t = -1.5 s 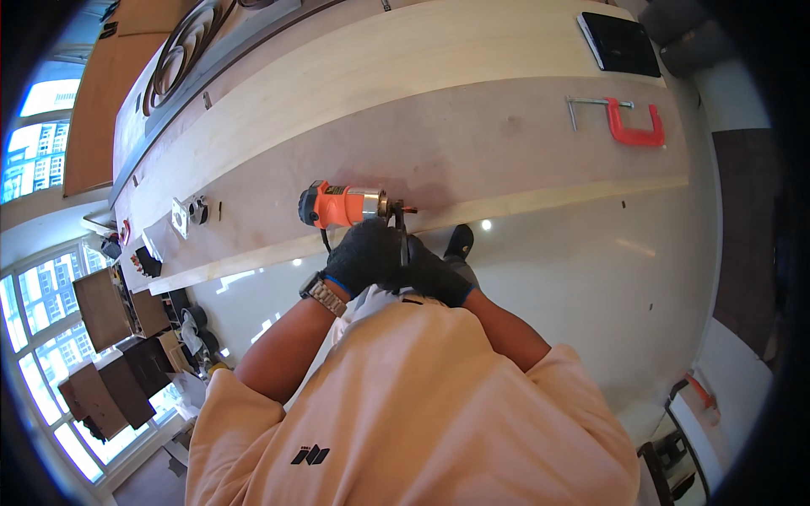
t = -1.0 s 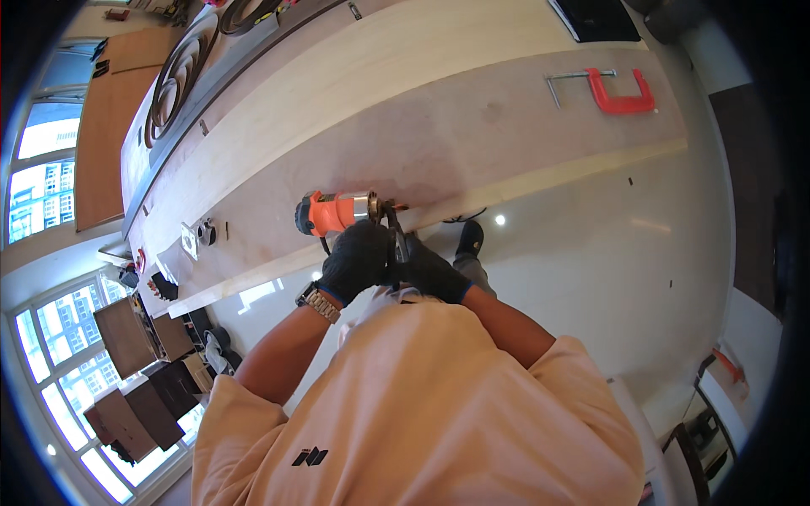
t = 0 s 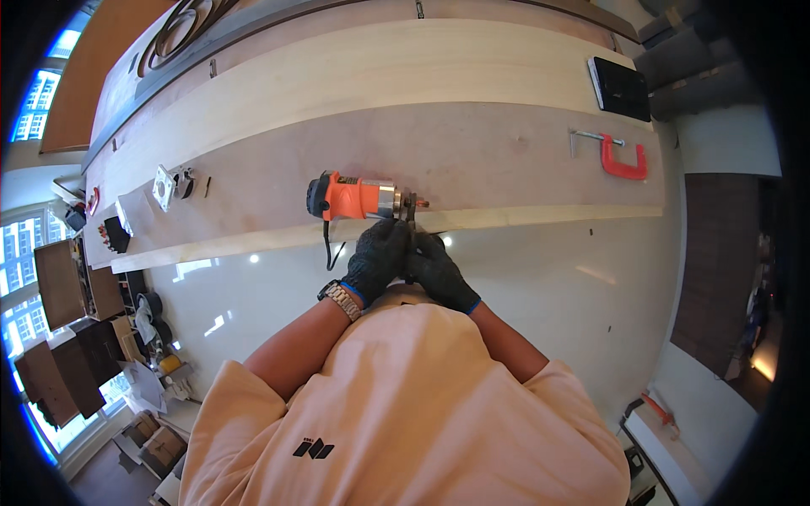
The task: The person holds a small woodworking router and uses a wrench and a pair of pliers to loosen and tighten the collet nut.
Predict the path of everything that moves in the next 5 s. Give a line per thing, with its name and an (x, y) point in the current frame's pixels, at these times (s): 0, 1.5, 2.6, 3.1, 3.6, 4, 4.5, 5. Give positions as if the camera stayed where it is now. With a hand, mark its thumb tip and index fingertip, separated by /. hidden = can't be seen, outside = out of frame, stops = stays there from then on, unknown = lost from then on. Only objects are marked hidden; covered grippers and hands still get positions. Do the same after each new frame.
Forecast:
dark open-end wrench: (401, 213) (414, 204) hidden hidden (402, 168) (397, 171) (399, 176) hidden
metal pliers: (411, 221) (418, 208) (399, 161) (409, 155) (410, 159) (409, 163) (405, 164) (398, 159)
left hand: (404, 226)/(408, 240) (416, 221)/(420, 216) (437, 191)/(433, 179) (440, 187)/(425, 169) (431, 179)/(419, 172) (429, 179)/(414, 179) (430, 182)/(411, 183) (424, 179)/(415, 177)
right hand: (400, 256)/(404, 256) (405, 220)/(423, 230) (395, 189)/(404, 192) (424, 171)/(430, 171) (414, 176)/(428, 178) (418, 177)/(429, 179) (422, 182)/(423, 177) (402, 173)/(420, 181)

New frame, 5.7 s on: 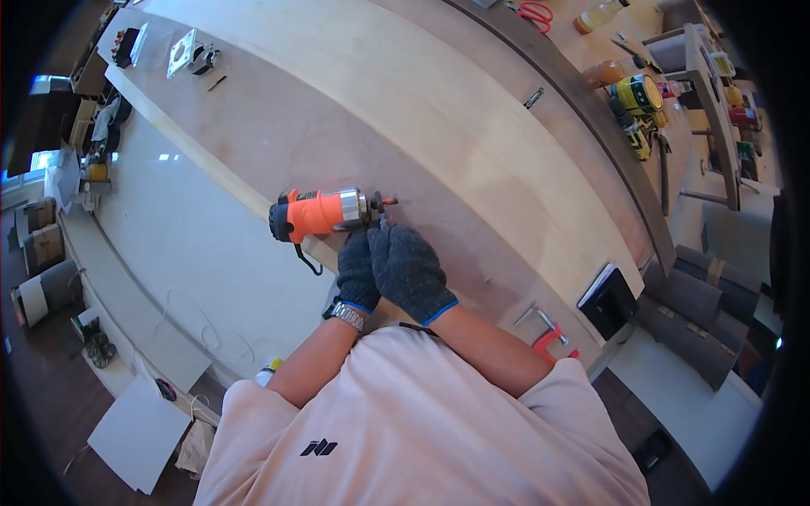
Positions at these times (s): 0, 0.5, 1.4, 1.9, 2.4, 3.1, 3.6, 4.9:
orange trim router: (318, 214) (319, 213) (330, 212) (320, 214) (322, 216) (320, 224) (317, 229) (321, 235)
dark open-end wrench: hidden hidden (341, 184) (362, 189) (370, 194) (364, 195) (357, 200) (355, 202)
metal pliers: (382, 216) (383, 218) (381, 219) (383, 221) (385, 223) (381, 229) (380, 233) (378, 225)
left hand: (393, 241)/(386, 235) (388, 243)/(377, 239) (312, 206)/(332, 181) (347, 169)/(350, 173) (364, 171)/(364, 178) (356, 181)/(357, 172) (345, 184)/(346, 181) (338, 191)/(343, 188)
right hand: (372, 238)/(383, 246) (372, 235)/(385, 246) (366, 237)/(378, 243) (373, 248)/(387, 247) (375, 247)/(389, 249) (368, 253)/(386, 254) (366, 262)/(381, 263) (373, 255)/(386, 256)

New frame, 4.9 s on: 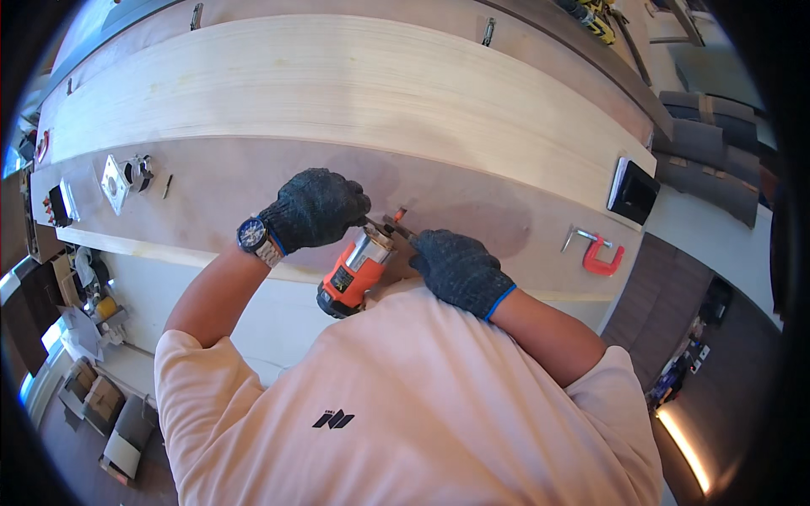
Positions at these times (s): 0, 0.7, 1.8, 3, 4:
orange trim router: (357, 269) (359, 273) (364, 269) (391, 261) (361, 271)
dark open-end wrench: (371, 221) (383, 227) (355, 215) hidden (354, 225)
metal pliers: (404, 231) (414, 235) (411, 246) (416, 257) (398, 243)
left hand: (349, 220)/(351, 214) (360, 220)/(362, 216) (333, 164)/(358, 174) (324, 211)/(340, 225) (347, 219)/(331, 218)
right hand: (415, 264)/(425, 254) (419, 262)/(435, 259) (421, 272)/(430, 270) (425, 284)/(427, 280) (404, 278)/(410, 269)

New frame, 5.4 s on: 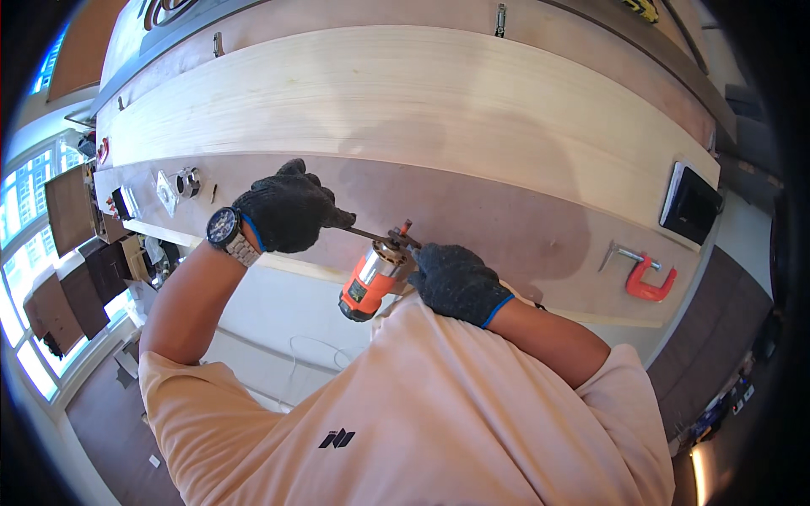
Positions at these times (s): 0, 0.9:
left hand: (306, 223)/(341, 218) (398, 244)/(344, 244)

